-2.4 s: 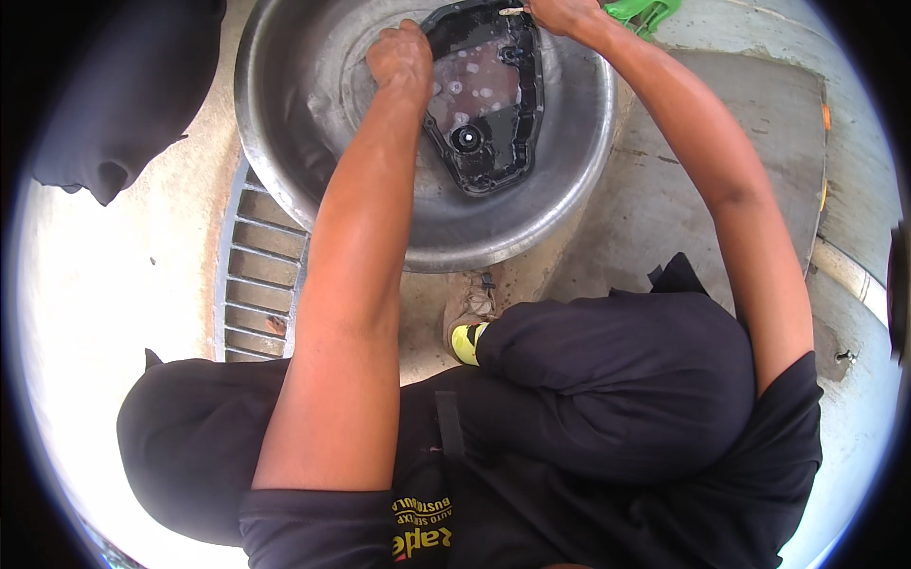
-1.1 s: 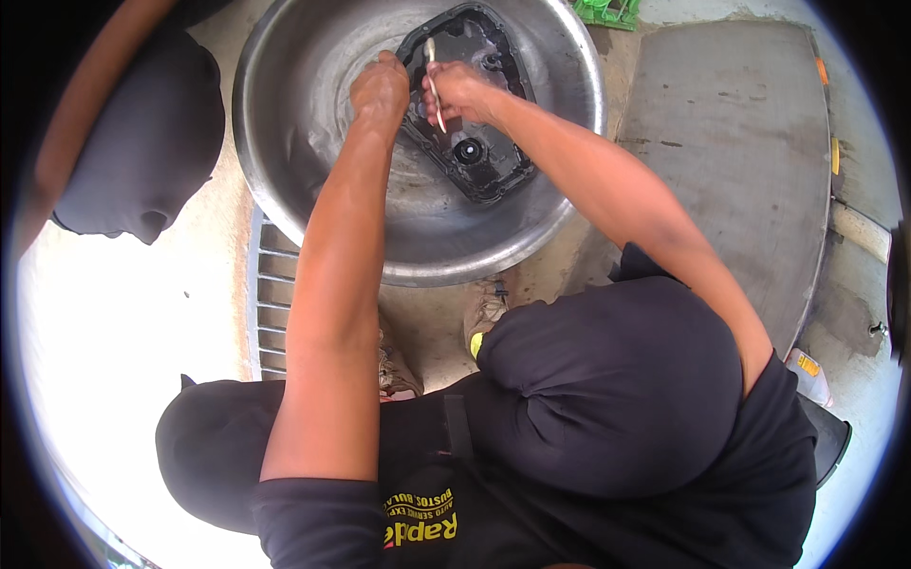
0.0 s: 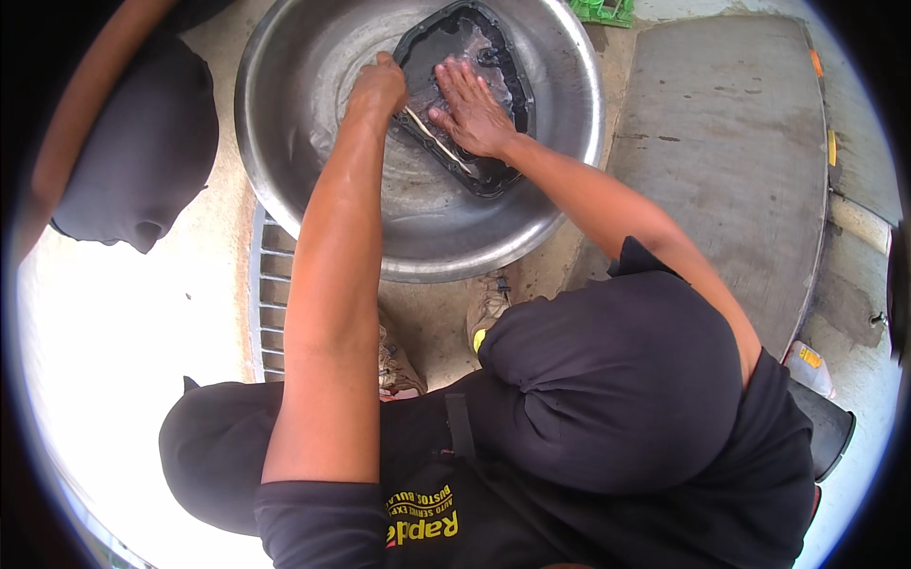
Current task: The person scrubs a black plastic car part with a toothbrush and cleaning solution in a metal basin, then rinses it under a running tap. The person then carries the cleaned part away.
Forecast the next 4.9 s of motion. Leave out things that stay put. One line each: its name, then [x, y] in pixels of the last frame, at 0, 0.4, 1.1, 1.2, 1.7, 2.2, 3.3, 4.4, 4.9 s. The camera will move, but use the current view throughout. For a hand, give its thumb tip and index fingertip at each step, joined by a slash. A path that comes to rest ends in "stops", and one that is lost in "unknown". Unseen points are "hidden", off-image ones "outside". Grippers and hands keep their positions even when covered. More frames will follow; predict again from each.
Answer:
pink and white toothbrush: [436, 139] [436, 139] [436, 139] [436, 139] [436, 139] [436, 139] [464, 75] [432, 91] [420, 98]
left hand: [384, 88]/[375, 63] [386, 90]/[378, 65] [383, 75]/[377, 70] [384, 75]/[376, 70] [406, 69]/[396, 40] [455, 138]/[438, 102] [450, 74]/[450, 76] [400, 110]/[421, 108] [383, 131]/[413, 123]
right hand: [432, 106]/[440, 65] [433, 92]/[443, 51] [444, 131]/[452, 94] [440, 133]/[427, 98] [447, 135]/[442, 96] [430, 73]/[437, 34] [436, 153]/[408, 123] [450, 164]/[454, 123] [427, 78]/[454, 40]

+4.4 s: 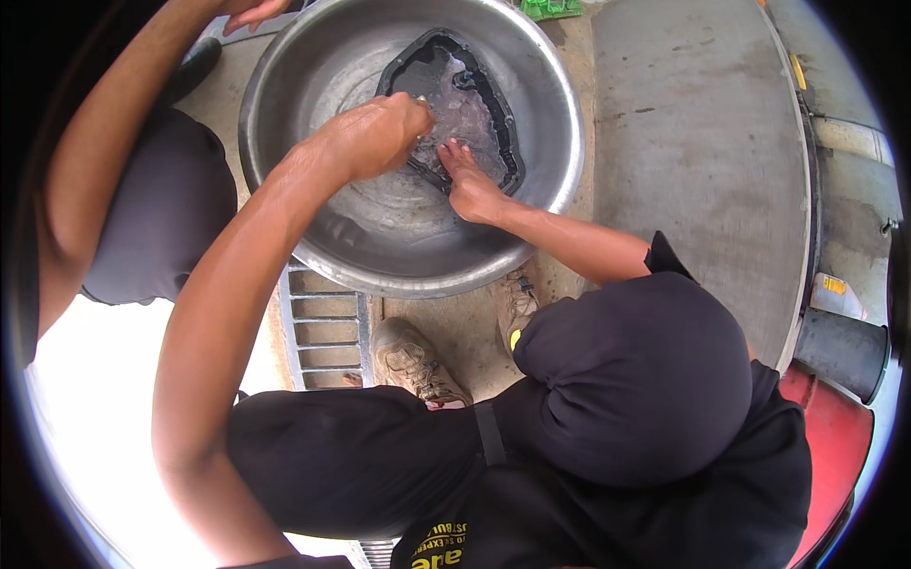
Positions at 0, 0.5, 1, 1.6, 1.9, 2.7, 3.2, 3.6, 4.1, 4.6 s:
pink and white toothbrush: [421, 117] [412, 125] [418, 132] [399, 128] [406, 120] [385, 119] [395, 110] [389, 112] [392, 115] [401, 110]
left hand: [397, 140]/[416, 134] [386, 161]/[411, 149] [388, 162]/[409, 156] [371, 163]/[391, 155] [374, 154]/[392, 147] [365, 161]/[382, 152] [377, 149]/[390, 145] [369, 149]/[384, 144] [370, 156]/[389, 146] [377, 156]/[398, 139]
right hand: [453, 181]/[448, 143] [413, 106]/[430, 65] unknown

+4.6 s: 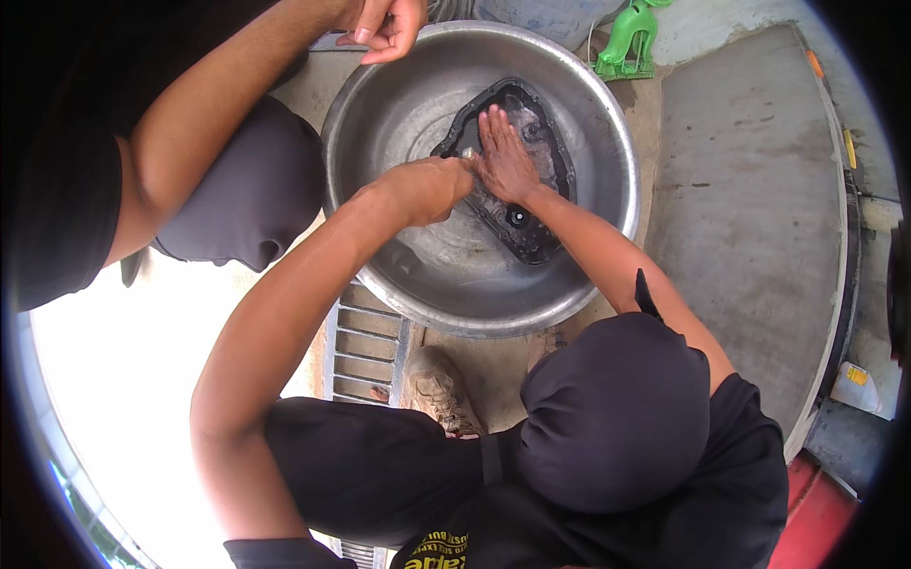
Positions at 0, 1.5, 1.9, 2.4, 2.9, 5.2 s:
black plastic car oil pan: [507, 166] [507, 166] [507, 166] [519, 171] [509, 178] [888, 252]
pink and white toothbrush: [467, 156] [450, 163] [467, 152] [487, 98] [416, 123] hidden
left hand: [438, 196]/[460, 182] [423, 198]/[445, 185] [444, 188]/[463, 173] [490, 134]/[489, 109] [436, 141]/[415, 132] [875, 255]/[870, 243]
right hand: [471, 156]/[480, 115] [488, 156]/[497, 119] [499, 219]/[513, 202] [554, 145]/[562, 138] [552, 173]/[557, 161] [869, 254]/[865, 252]

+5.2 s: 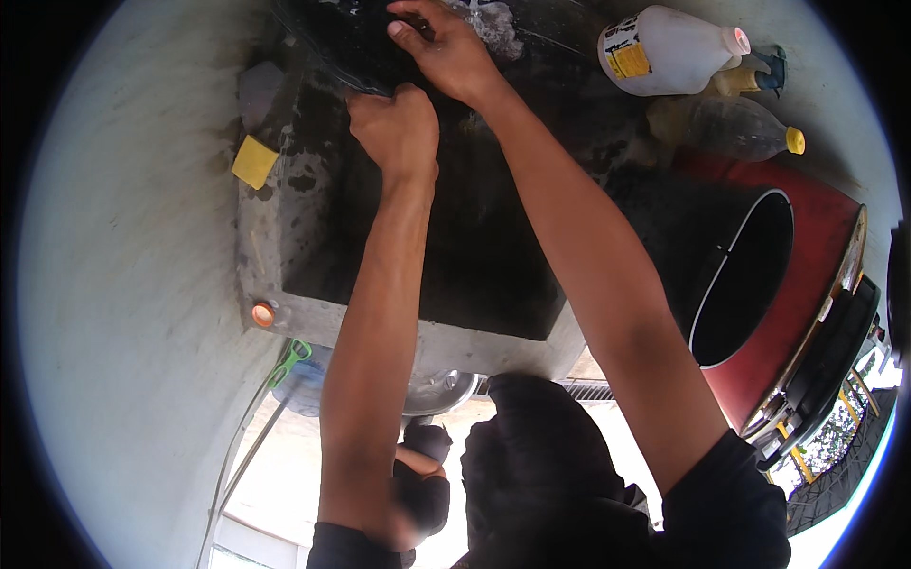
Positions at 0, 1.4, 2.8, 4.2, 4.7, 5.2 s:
black plastic car oil pan: [391, 36] [530, 77] [444, 116] [442, 120] [449, 120] [457, 124]
left hand: [414, 86]/[396, 68] [470, 54]/[460, 28] [406, 109]/[406, 97] [410, 124]/[403, 120] [413, 126]/[408, 125] [420, 120]/[420, 118]
right hand: [421, 20]/[423, 12] [594, 73]/[589, 60] [460, 74]/[463, 43] outside outside outside

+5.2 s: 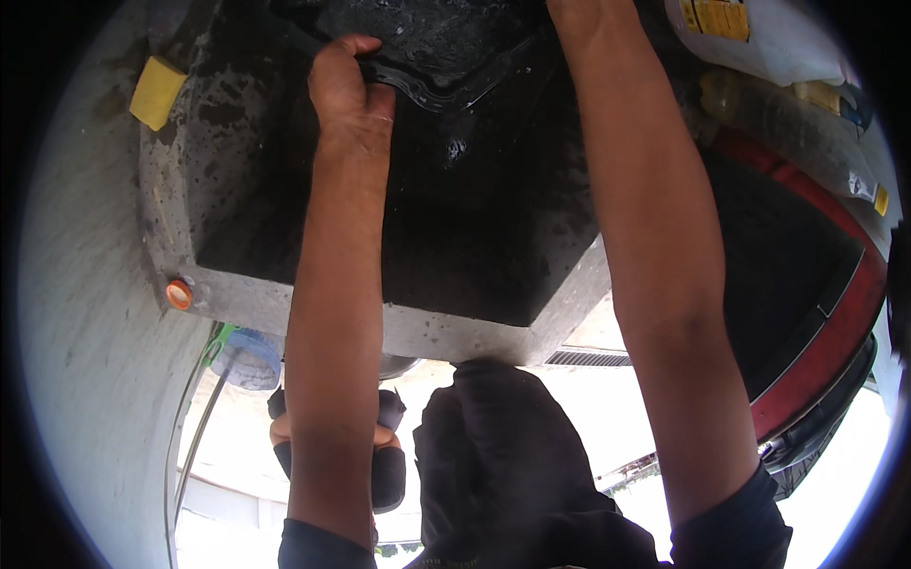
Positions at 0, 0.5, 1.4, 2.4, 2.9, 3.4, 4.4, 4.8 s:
black plastic car oil pan: [424, 40] [415, 42] [434, 42] [525, 42] [495, 17] outside outside outside
left hand: [369, 31]/[369, 29] [366, 43]/[362, 44] [376, 55]/[358, 43] [476, 11]/outside outside outside/[264, 10] outside outside
right hand: outside outside [405, 4]/outside [635, 25]/[621, 4] [637, 47]/[639, 43] unknown

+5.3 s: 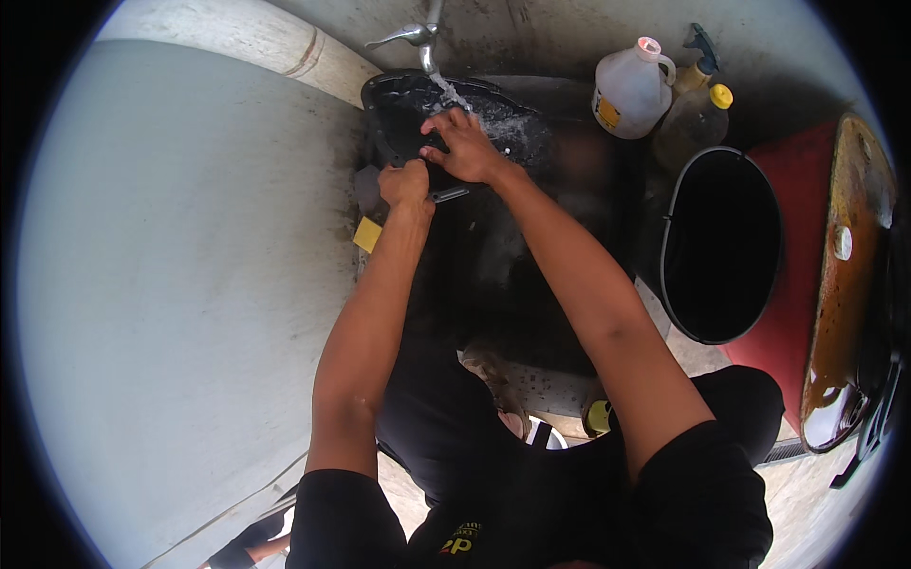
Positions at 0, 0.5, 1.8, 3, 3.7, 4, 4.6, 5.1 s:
black plastic car oil pan: [453, 131] [458, 125] [486, 127] [447, 138] [438, 137] [439, 136] [462, 124] [447, 124]
left hand: [424, 160]/[407, 154] [414, 159]/[407, 150] [498, 119]/[485, 93] [408, 135]/[404, 131] [404, 123]/[401, 120] [395, 126]/[395, 121] [413, 115]/[411, 111] [393, 119]/[390, 118]
right hand: [436, 144]/[443, 123] [502, 132]/[510, 123] [532, 117]/[540, 112] [521, 142]/[551, 118] [494, 152]/[501, 152] [481, 102]/[480, 111] [450, 105]/[457, 98] [481, 155]/[493, 147]

